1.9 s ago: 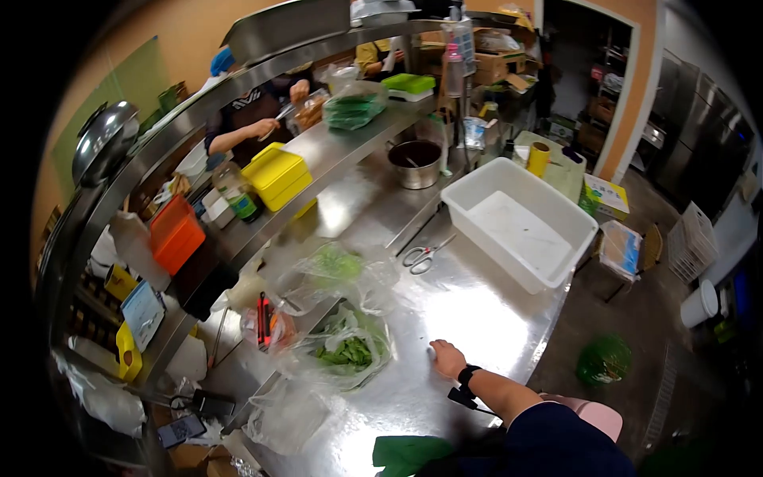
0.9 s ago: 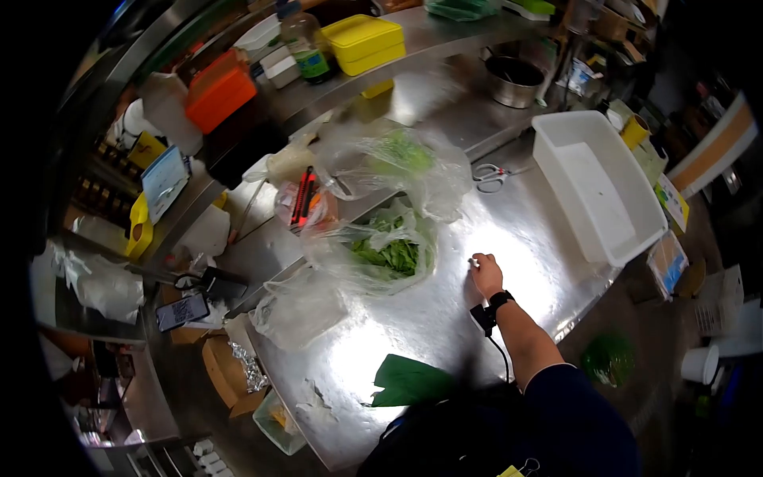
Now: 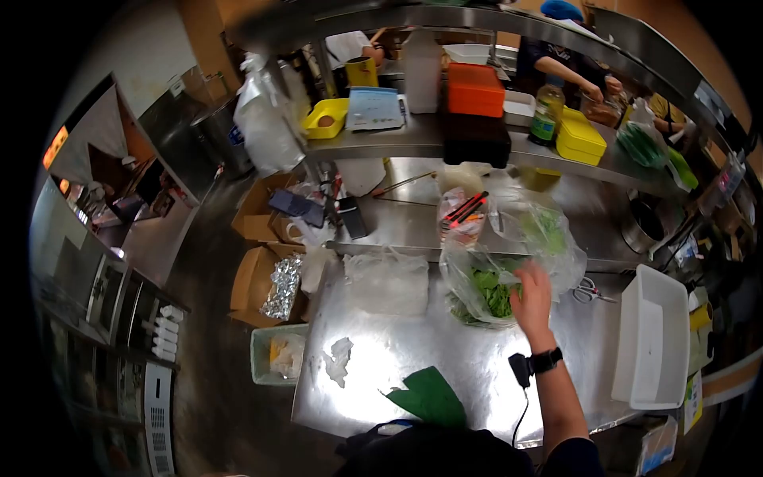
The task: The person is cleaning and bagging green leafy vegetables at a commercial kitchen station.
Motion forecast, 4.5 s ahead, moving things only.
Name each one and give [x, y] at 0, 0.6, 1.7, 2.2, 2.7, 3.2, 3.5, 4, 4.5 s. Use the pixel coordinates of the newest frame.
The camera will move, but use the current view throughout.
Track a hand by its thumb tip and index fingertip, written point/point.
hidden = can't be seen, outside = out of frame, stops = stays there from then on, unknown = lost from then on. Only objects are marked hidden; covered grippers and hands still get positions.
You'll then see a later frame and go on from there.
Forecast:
green cleaning cloth: [429, 397] [422, 393] [326, 397] [334, 285] [301, 397] [404, 393] [415, 369] stops
crumpled white tissue: [339, 360] [339, 360] [295, 370] [247, 450] [262, 418] [292, 386] [289, 373] hidden hidden
left hand: [356, 454]/[371, 460] outside [288, 375]/[292, 370] [247, 449]/[248, 448] [260, 420]/[259, 416] [290, 375]/[293, 374] [289, 370]/[290, 368] [271, 354]/[265, 351] [288, 389]/[290, 391]
right hand: [518, 291]/[521, 282] [439, 425]/[434, 402] [352, 409]/[335, 400] [341, 299]/[339, 285] [320, 409]/[307, 399] [413, 395]/[434, 383] [413, 397]/[426, 387] [441, 380]/[453, 368] [501, 301]/[513, 302]

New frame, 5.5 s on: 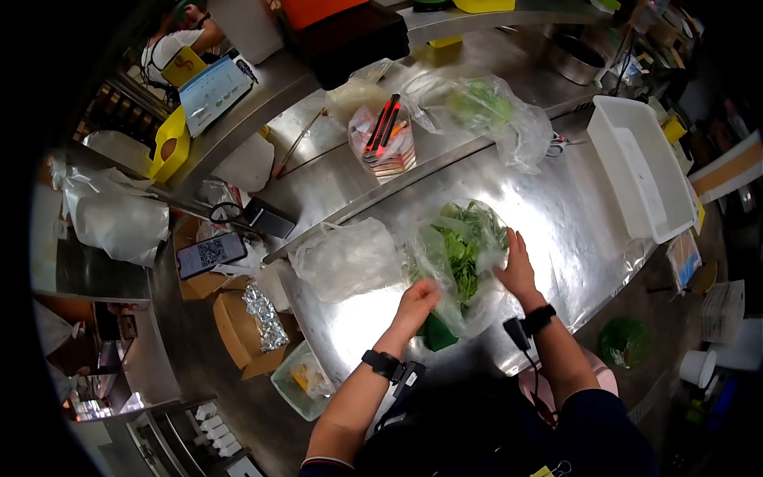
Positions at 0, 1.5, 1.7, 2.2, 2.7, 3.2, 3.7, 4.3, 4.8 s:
clear bag of dark leafy greens: [459, 262] [448, 256] [448, 256] [448, 256] [458, 255] [508, 351] [520, 388] [490, 351] [497, 366]
empty translucent plastic bag: [346, 259] [363, 327] [376, 336] [372, 326] stops
left hand: [433, 286]/[426, 275] [410, 342]/[413, 325] [385, 335]/[378, 321] [374, 329]/[361, 314] [417, 274]/[411, 268] [456, 354]/[450, 346] [539, 407]/[541, 390] [477, 326]/[483, 325] [493, 379]/[488, 336]
right hand: [497, 262]/[512, 228] [379, 342]/[367, 332] [396, 318]/[387, 296] [394, 322]/[388, 303] [530, 283]/[532, 275] [602, 321]/[597, 310] [512, 389]/[513, 361] [559, 354]/[571, 323] [509, 345]/[507, 336]

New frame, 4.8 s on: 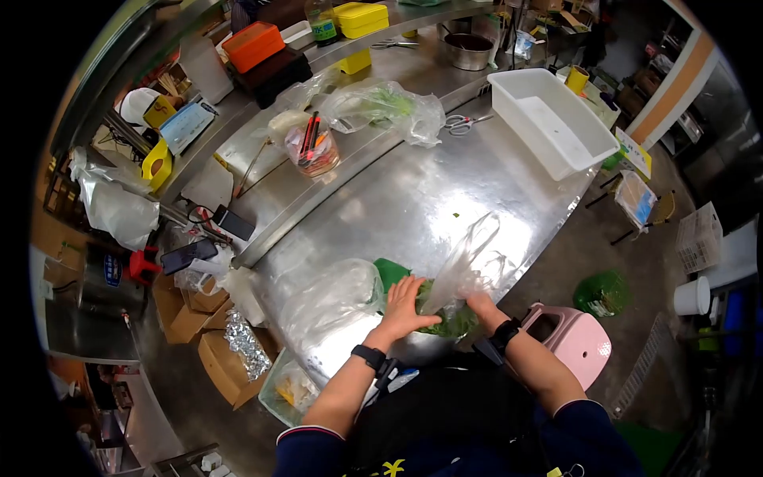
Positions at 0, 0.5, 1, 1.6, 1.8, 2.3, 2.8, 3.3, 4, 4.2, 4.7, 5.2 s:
clear bag of dark leafy greens: [448, 310] [428, 319] [429, 307] [438, 293] [454, 255] [445, 317] [444, 326] [446, 304] [452, 308] [450, 313] [461, 322] [511, 380]
left hand: [441, 313]/[424, 275] [447, 309]/[446, 293] [460, 320]/[463, 306] [446, 278]/[444, 273] [425, 247]/[434, 251] [442, 286]/[450, 282] [439, 299]/[441, 286] [436, 309]/[433, 289] [451, 295]/[456, 303] [449, 297]/[454, 303] [458, 317]/[453, 320] [499, 361]/[506, 364]
right hand: [453, 287]/[450, 281] [436, 313]/[435, 294] [440, 294]/[445, 267] [501, 292]/[499, 280] [480, 308]/[474, 305] [483, 296]/[476, 291] [451, 305]/[452, 291] [445, 316]/[447, 308] [456, 300]/[459, 288] [451, 318]/[458, 289] [468, 322]/[477, 308] [539, 385]/[553, 372]

